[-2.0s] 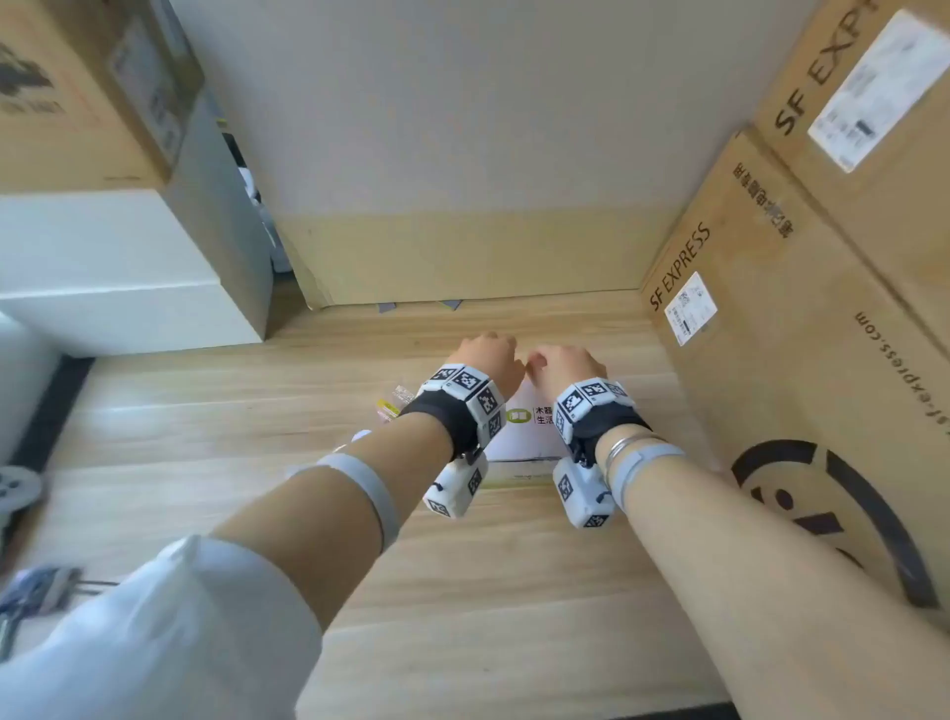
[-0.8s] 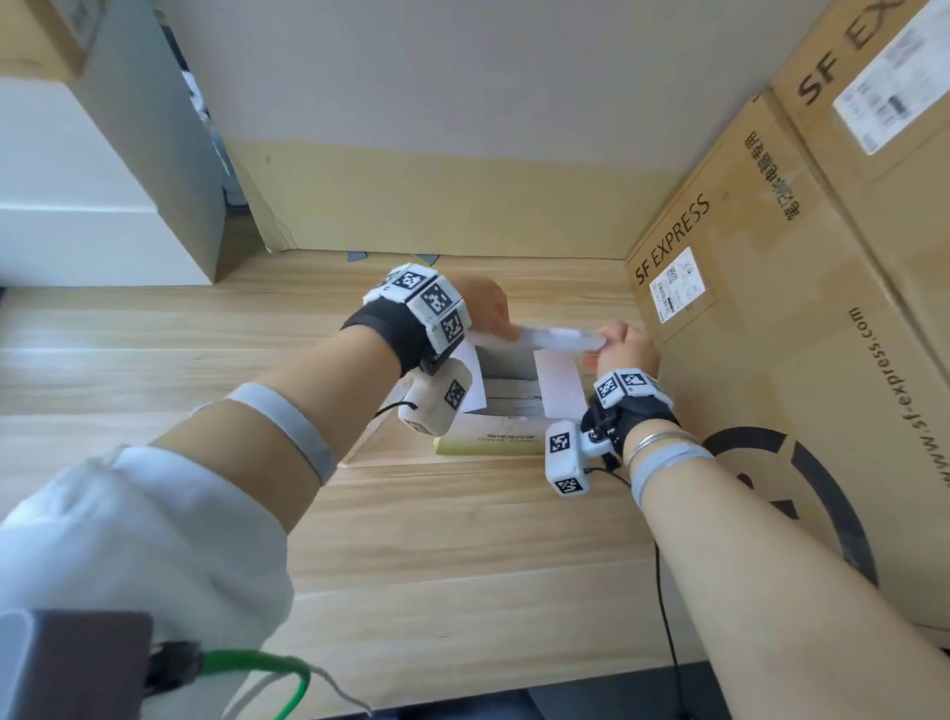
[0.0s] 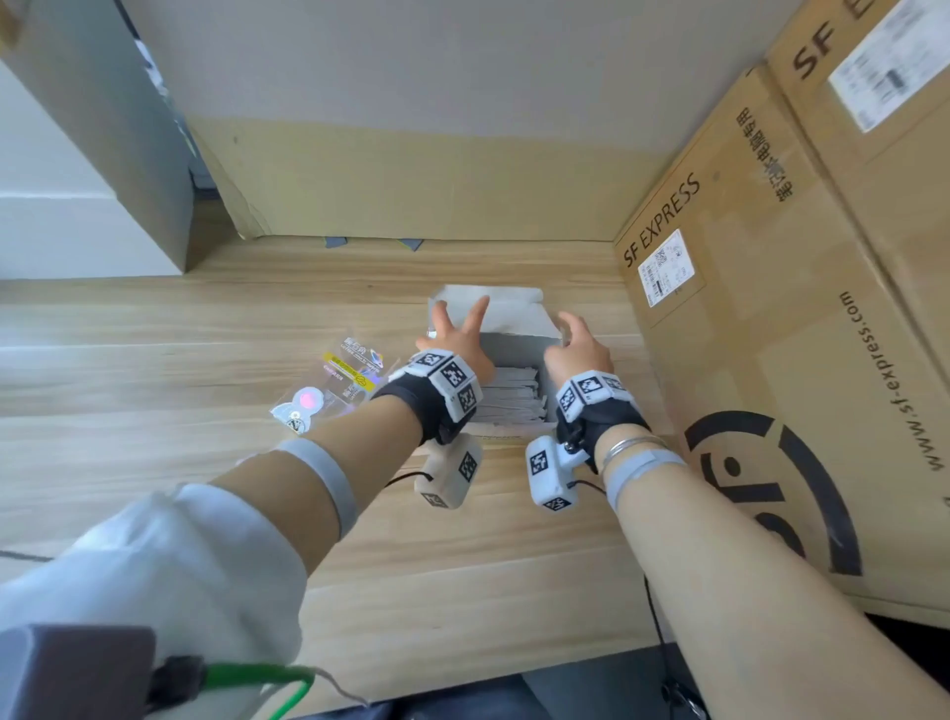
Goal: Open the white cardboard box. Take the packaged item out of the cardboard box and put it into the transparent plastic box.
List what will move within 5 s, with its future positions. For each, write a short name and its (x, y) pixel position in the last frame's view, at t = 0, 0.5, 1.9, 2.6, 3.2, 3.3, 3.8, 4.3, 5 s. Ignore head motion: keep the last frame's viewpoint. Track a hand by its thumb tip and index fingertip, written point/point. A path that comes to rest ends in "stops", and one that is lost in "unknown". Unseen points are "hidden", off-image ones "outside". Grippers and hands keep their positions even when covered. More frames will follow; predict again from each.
white cardboard box: (500, 374) (502, 372) (485, 365) (485, 365) (516, 363) (524, 348) (518, 340) stops
transparent plastic box: (350, 373) (350, 373) (351, 329) (346, 339) (342, 345) stops
left hand: (465, 364)/(484, 302) (447, 346)/(446, 312) (310, 254)/(315, 282) (396, 273)/(391, 256) (448, 349)/(432, 304) (453, 343)/(443, 300) (442, 351)/(451, 317) stops
right hand: (563, 353)/(562, 308) (571, 362)/(574, 332) (380, 297)/(386, 271) (471, 313)/(455, 309) (514, 357)/(506, 342) (506, 358)/(506, 336) (480, 383)/(480, 345) (481, 404)/(474, 384) (483, 399)/(480, 391)

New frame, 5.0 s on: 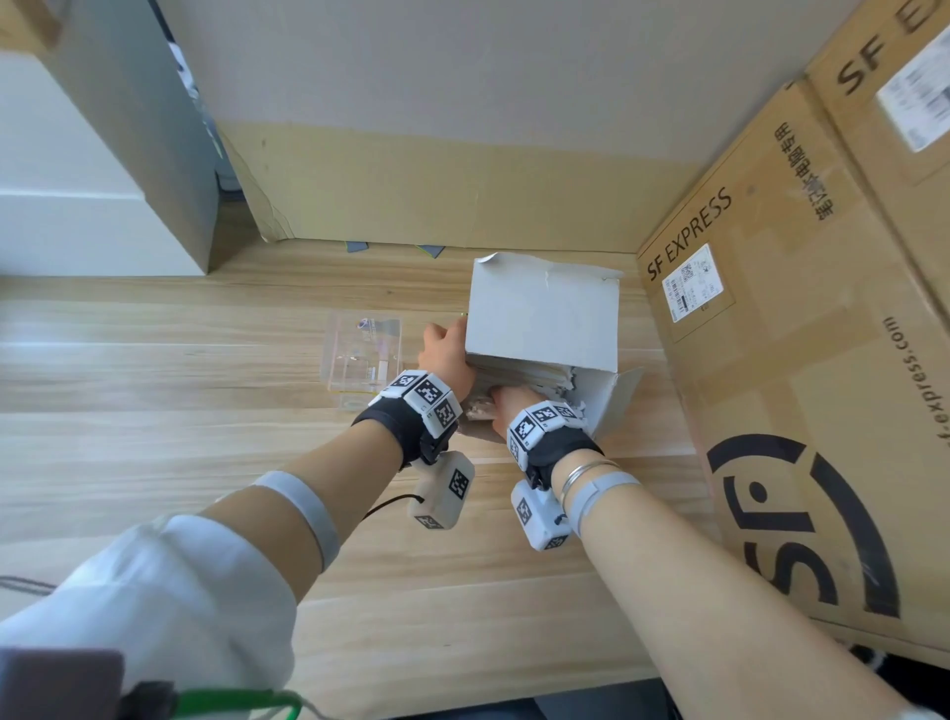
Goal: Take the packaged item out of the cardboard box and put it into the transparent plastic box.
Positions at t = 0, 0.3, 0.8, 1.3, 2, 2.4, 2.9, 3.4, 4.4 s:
white cardboard box: (542, 356) (530, 345) (476, 360) (451, 355) (451, 355) (451, 355) (507, 362) (544, 356) (546, 350)
transparent plastic box: (364, 355) (364, 355) (364, 355) (380, 366) (376, 371) (371, 367) (361, 360) stops
bundle of white wrapped sticks: hidden (493, 368) (500, 319) (361, 279) (362, 356) stops
left hand: (461, 361)/(466, 328) (452, 359)/(453, 326) (430, 314)/(440, 285) (350, 305)/(353, 318) (349, 313)/(357, 326) (395, 297)/(412, 284) (463, 376)/(446, 310) (464, 381)/(456, 318) (455, 376)/(462, 314)
right hand: (501, 411)/(498, 403) (480, 386)/(488, 376) (477, 289)/(490, 323) (350, 237)/(358, 273) (388, 311)/(392, 314) (470, 334)/(467, 341) (507, 366)/(498, 368) (498, 385)/(495, 354) (502, 419)/(505, 398)

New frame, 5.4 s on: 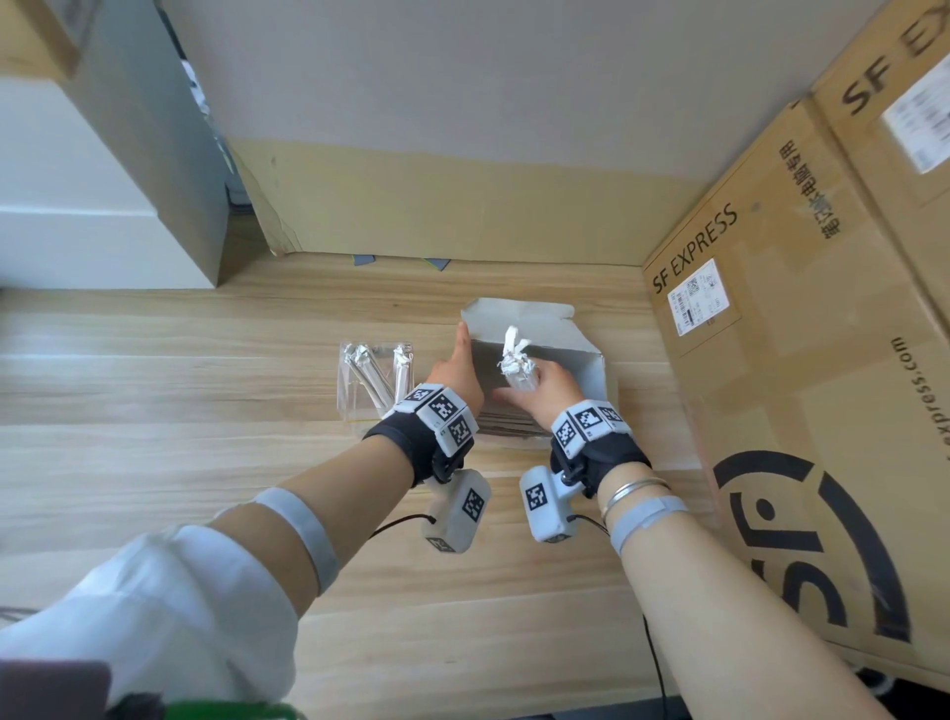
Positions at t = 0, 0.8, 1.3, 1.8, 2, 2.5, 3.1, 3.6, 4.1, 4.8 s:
white cardboard box: (534, 371) (508, 379) stops
transparent plastic box: (374, 380) (374, 380) (374, 380) (374, 380) (374, 383) (376, 390) (375, 388) (378, 393) (385, 395) (395, 384)
bundle of white wrapped sticks: (517, 364) (509, 360) (520, 359) (511, 347) (483, 331) (402, 300) (421, 307) (399, 367) (403, 372) hidden
left hand: (463, 392)/(460, 317) (452, 358)/(494, 301) (464, 358)/(498, 348) (404, 328)/(436, 315) (392, 333)/(402, 304) (359, 343)/(373, 339) (360, 346)/(378, 335) (359, 343)/(377, 334) (365, 333)/(383, 336) (389, 306)/(398, 301)
right hand: (494, 393)/(504, 386) (477, 376)/(501, 350) (489, 362)/(496, 352) (490, 339)/(500, 325) (449, 312)/(457, 299) (365, 258)/(381, 293) (404, 269)/(408, 301) (385, 355)/(390, 337) (398, 350)/(398, 350) (453, 332)/(454, 342)

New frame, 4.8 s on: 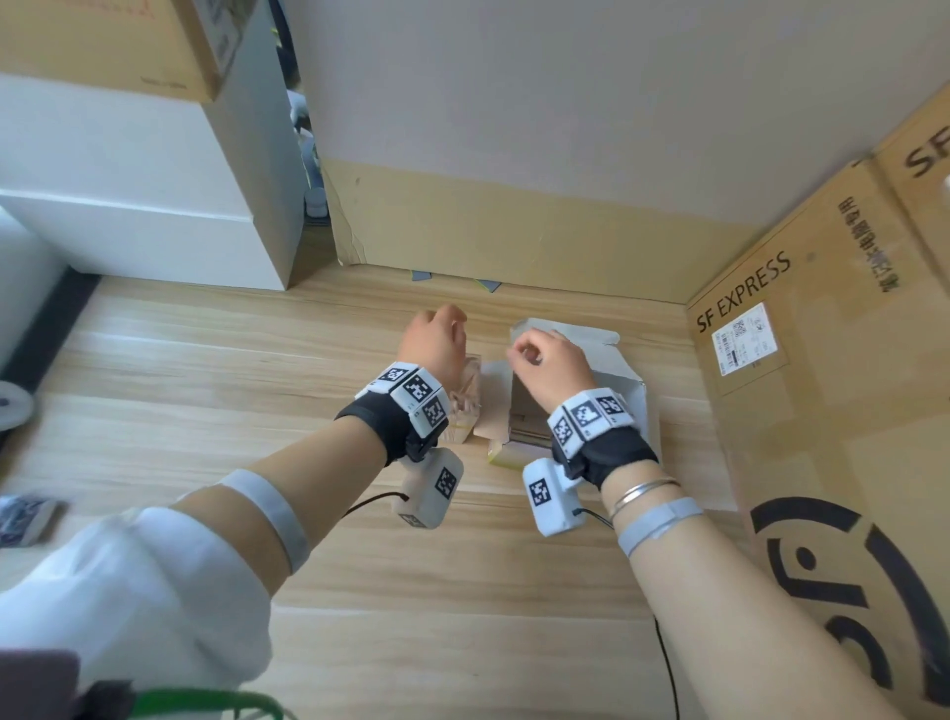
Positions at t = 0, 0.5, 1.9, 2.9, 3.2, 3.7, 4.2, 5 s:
white cardboard box: (564, 398) (594, 401) (617, 390) (606, 391) (592, 395) stops
bundle of white wrapped sticks: hidden hidden hidden (596, 389) (607, 387) (557, 337) (492, 327) (461, 383)
left hand: (453, 320)/(459, 316) (526, 395)/(531, 344) (517, 400)/(531, 358) (515, 395)/(513, 349) (521, 383)/(521, 350) (494, 371)/(476, 327) (431, 360)/(446, 329) (432, 341)/(454, 343)
right hand: (511, 349)/(510, 359) (577, 405)/(568, 413) (552, 452)/(558, 441) (563, 396)/(588, 417) (583, 366)/(594, 399) (537, 300)/(542, 338) (468, 282)/(464, 320) (451, 376)/(443, 366)

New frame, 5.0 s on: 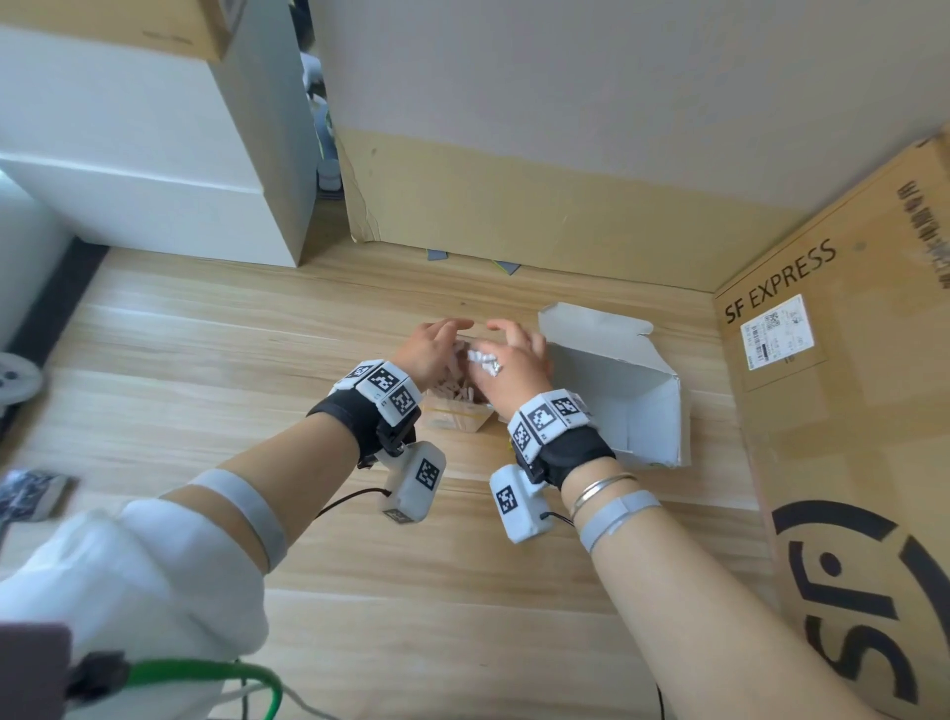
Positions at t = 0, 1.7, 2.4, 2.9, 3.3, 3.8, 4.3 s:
white cardboard box: (613, 389) (634, 385) (638, 396) (640, 396) (637, 395) (605, 411) (577, 400)
transparent plastic box: (462, 392) (480, 383) stops
bundle of white wrapped sticks: hidden hidden hidden hidden (605, 397) (615, 381) (568, 340)
left hand: (449, 326)/(472, 328) (535, 398)/(527, 329) (523, 414)/(539, 344) (529, 415)/(538, 349) (527, 410)/(537, 327) (527, 393)/(549, 347) (499, 368)/(494, 325)
right hand: (468, 363)/(459, 352) (604, 399)/(597, 391) (568, 441)/(571, 432) (563, 453)/(567, 439) (576, 406)/(589, 422) (582, 358)/(595, 394) (546, 293)/(556, 340)

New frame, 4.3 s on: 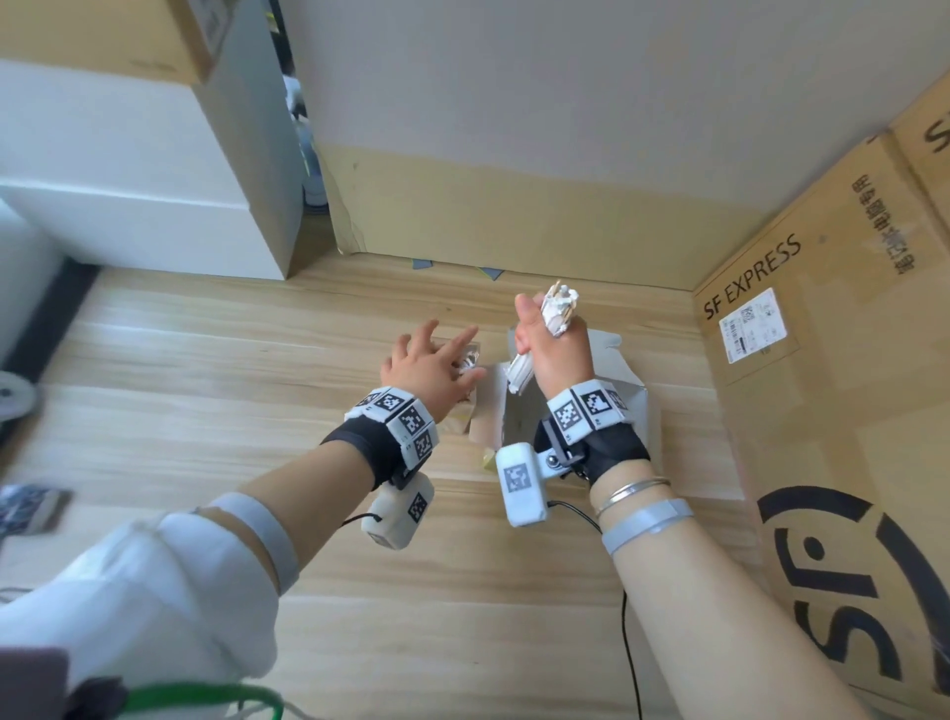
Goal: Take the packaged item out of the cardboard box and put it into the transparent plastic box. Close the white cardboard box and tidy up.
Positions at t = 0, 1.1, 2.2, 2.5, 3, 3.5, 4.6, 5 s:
white cardboard box: (567, 404) (567, 404) (567, 404) (567, 404) (567, 404) (567, 404) (562, 400) (527, 406)
transparent plastic box: (462, 389) (447, 390) (451, 362) (459, 291) (465, 267) (467, 268) (461, 280) (461, 280)
bundle of white wrapped sticks: (542, 336) (463, 363) hidden hidden hidden hidden hidden hidden
left hand: (481, 367)/(475, 326) (434, 341)/(438, 318) (438, 312)/(427, 286) (443, 256)/(437, 241) (447, 231)/(434, 215) (449, 231)/(429, 217) (526, 373)/(500, 334) (466, 407)/(455, 386)
right hand: (520, 292)/(530, 335) (445, 343)/(451, 350) (480, 310)/(475, 322) (501, 255)/(496, 291) (498, 237)/(492, 239) (507, 244)/(492, 260) (566, 346)/(543, 344) (574, 364)/(577, 351)

